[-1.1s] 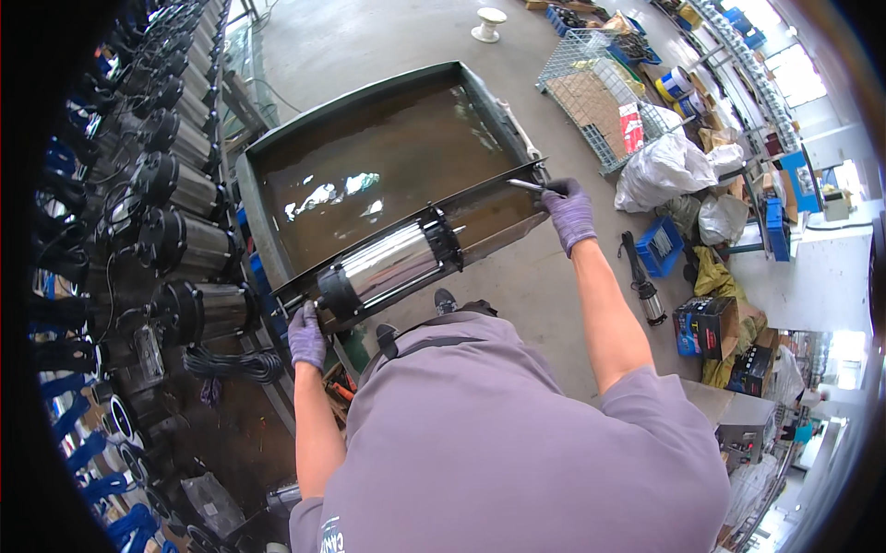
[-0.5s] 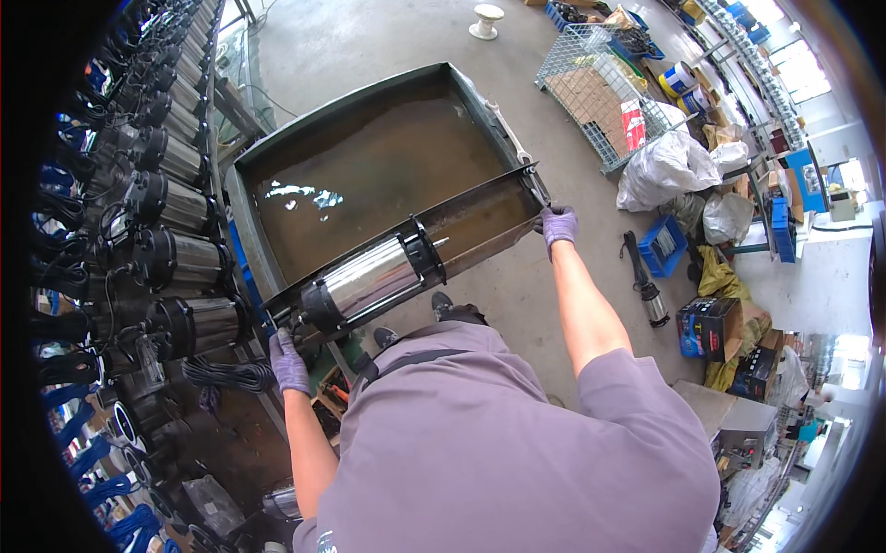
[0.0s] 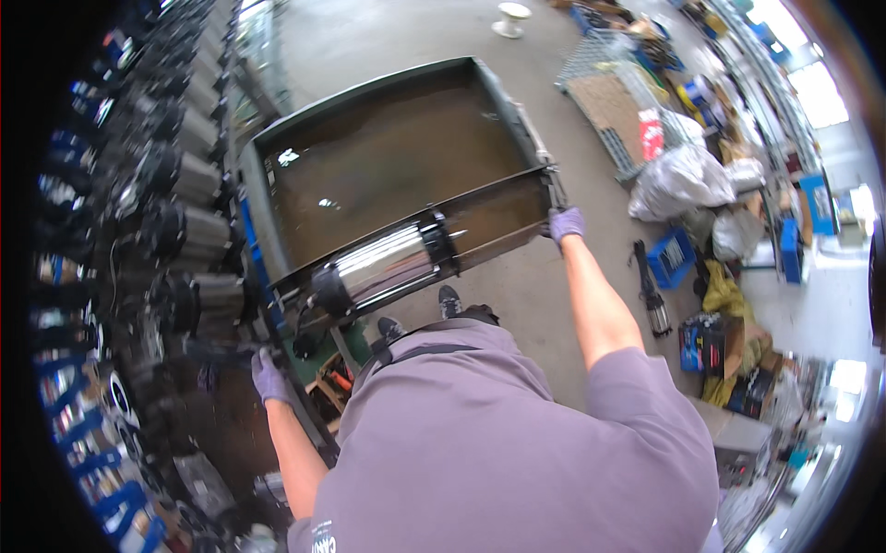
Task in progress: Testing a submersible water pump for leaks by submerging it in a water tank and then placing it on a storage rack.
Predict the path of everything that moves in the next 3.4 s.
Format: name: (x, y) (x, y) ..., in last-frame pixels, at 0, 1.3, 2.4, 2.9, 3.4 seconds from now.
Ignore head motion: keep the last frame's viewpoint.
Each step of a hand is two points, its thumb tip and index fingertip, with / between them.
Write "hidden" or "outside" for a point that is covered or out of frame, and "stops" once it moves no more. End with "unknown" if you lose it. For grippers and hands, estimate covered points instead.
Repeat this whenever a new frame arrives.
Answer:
stainless steel submersible pump: (383, 265) (380, 267) (265, 438) (251, 447) (241, 486)
coiled black power cable: (221, 355) (202, 543) hidden outside outside
left hand: (261, 347)/(268, 347) outside/(165, 531) unknown
right hand: (551, 211)/(558, 215) (426, 225)/(436, 235) (309, 365)/(317, 358) (293, 378)/(302, 375) (301, 380)/(311, 373)

